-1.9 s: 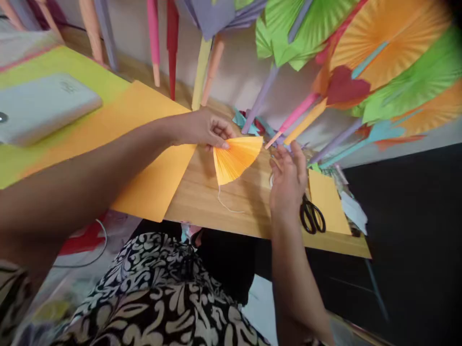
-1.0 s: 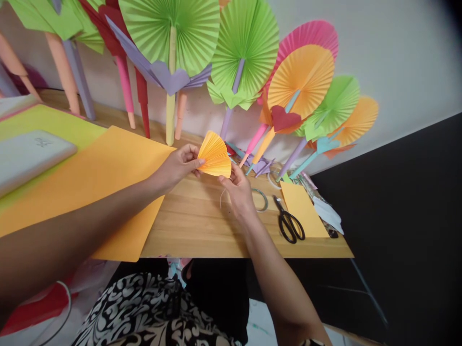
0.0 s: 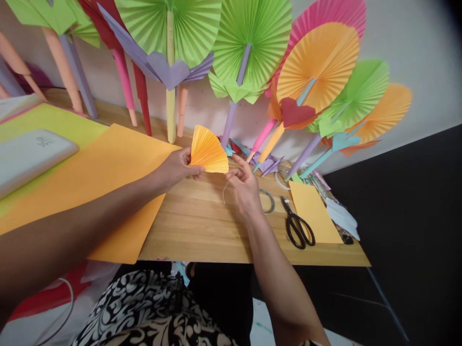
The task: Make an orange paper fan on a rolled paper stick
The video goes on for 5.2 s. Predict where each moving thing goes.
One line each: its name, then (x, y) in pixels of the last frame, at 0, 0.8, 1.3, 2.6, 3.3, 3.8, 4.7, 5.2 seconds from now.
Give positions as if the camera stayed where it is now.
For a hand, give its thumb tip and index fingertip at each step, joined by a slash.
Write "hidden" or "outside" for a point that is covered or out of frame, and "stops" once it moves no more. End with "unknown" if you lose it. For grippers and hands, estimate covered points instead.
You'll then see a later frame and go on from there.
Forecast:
small orange pleated paper fan with white string: (208, 153) (217, 170) (211, 177) (203, 193) (202, 194) (203, 196) (204, 194) (211, 192)
left hand: (207, 171)/(203, 161) (214, 186)/(214, 175) (207, 163)/(206, 167) (211, 177)/(207, 182) (210, 178)/(205, 183) (211, 181)/(206, 187) (210, 179)/(209, 183) (208, 181)/(210, 178)
right hand: (226, 172)/(231, 154) (226, 171)/(233, 153) (242, 164)/(240, 156) (240, 167)/(234, 161) (236, 167)/(222, 163) (233, 168)/(224, 168) (226, 177)/(229, 185) (250, 162)/(232, 165)

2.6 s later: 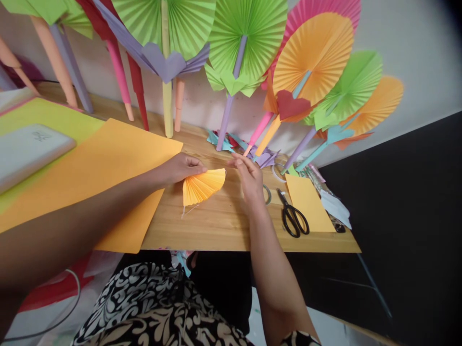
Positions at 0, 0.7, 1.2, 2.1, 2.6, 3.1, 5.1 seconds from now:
small orange pleated paper fan with white string: (201, 185) (201, 187) (202, 189) (203, 187) (210, 184) (209, 169) (215, 169)
left hand: (209, 170)/(206, 175) (208, 171)/(203, 177) (209, 174)/(204, 180) (208, 172)/(207, 176) (206, 174)/(209, 171) (205, 162)/(205, 153) (193, 175)/(193, 176)
right hand: (237, 159)/(232, 155) (234, 159)/(220, 156) (231, 160)/(222, 161) (224, 170)/(227, 177) (247, 154)/(230, 158) (254, 166)/(249, 156) (348, 284)/(306, 291)

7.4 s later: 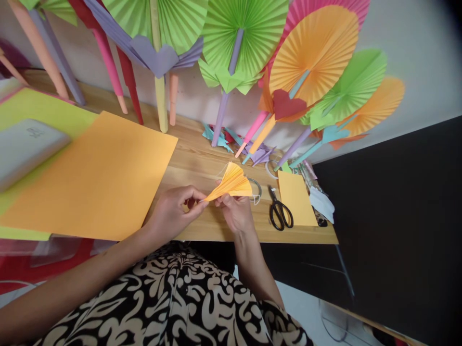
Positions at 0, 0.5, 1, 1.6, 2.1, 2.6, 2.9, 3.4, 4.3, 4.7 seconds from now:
small orange pleated paper fan with white string: (231, 184) (232, 184) (225, 191) (214, 195) (212, 196) (213, 197) (222, 190) (219, 195) (225, 193) (222, 196)
left hand: (205, 200)/(204, 205) (207, 203)/(206, 208) (209, 186)/(208, 187) (210, 184)/(205, 188) (208, 184)/(209, 190) (203, 164)/(208, 167) (215, 200)/(213, 184) (216, 201)/(221, 188) (224, 199)/(223, 189) (222, 196)/(222, 194)
right hand: (222, 194)/(220, 191) (224, 194)/(219, 188) (216, 200)/(214, 196) (205, 207)/(202, 204) (203, 205)/(202, 204) (202, 207)/(202, 204) (208, 200)/(209, 198) (206, 203)/(207, 200) (211, 204)/(208, 202) (218, 209)/(211, 203)

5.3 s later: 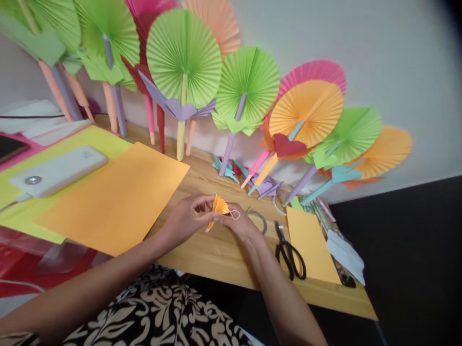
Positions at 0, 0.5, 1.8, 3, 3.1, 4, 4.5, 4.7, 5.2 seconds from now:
left hand: (216, 211)/(220, 203) (221, 201)/(218, 186) (207, 195)/(207, 197) (207, 201)/(205, 205) (208, 201)/(206, 205) (208, 204)/(205, 203) (204, 205)/(215, 193) (205, 203)/(212, 197) (206, 204)/(207, 205)
right hand: (210, 218)/(214, 214) (210, 214)/(210, 213) (217, 206)/(217, 208) (216, 208)/(216, 204) (216, 208)/(216, 204) (216, 209)/(213, 208) stops

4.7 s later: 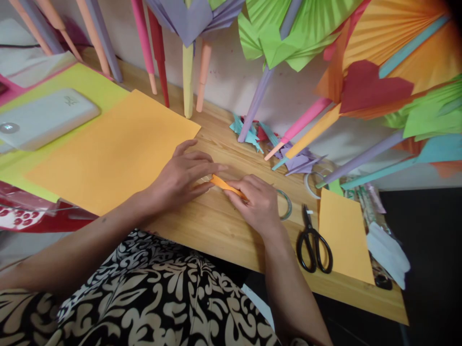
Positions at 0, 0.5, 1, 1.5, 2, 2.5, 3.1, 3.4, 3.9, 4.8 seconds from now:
small orange pleated paper fan with white string: (226, 186) (229, 187) (231, 187) (237, 182) (271, 167) (239, 176) (235, 182) (247, 169) (247, 173) (233, 173)
left hand: (214, 178)/(224, 171) (216, 179)/(216, 181) (220, 180)/(213, 187) (228, 179)/(233, 159) (232, 153)/(232, 156) (236, 178)/(241, 169) (226, 180)/(220, 180) (220, 167)/(215, 168) (221, 169)/(210, 172) (222, 168)/(211, 173)
right hand: (226, 188)/(224, 188) (227, 188)/(224, 187) (225, 190)/(220, 180) (234, 184)/(231, 184) (270, 172)/(266, 174) (238, 177)/(237, 176) (231, 185)/(232, 178) (302, 202)/(307, 173) (255, 179)/(256, 170) (235, 179)/(234, 161)

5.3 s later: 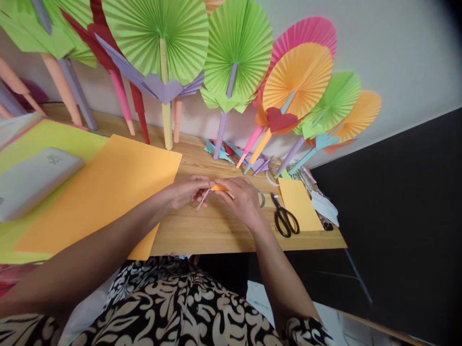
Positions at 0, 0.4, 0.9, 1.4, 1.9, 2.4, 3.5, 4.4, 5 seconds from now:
small orange pleated paper fan with white string: (221, 188) (222, 189) (225, 192) (230, 191) (228, 196) (234, 197) (229, 197) stops
left hand: (218, 186)/(207, 193) (218, 178)/(211, 196) (220, 188)/(213, 193) (206, 167)/(207, 158) (222, 193)/(217, 197) (218, 190)/(217, 193) (215, 192)/(212, 193) (219, 195)/(219, 195) (219, 196)/(219, 197)
right hand: (215, 190)/(212, 183) (220, 189)/(219, 190) (224, 192)/(224, 192) (228, 191)/(227, 192) (222, 197)/(223, 185) (243, 203)/(242, 188) (240, 206)/(235, 201) (240, 205)/(236, 203) (228, 204)/(228, 199)

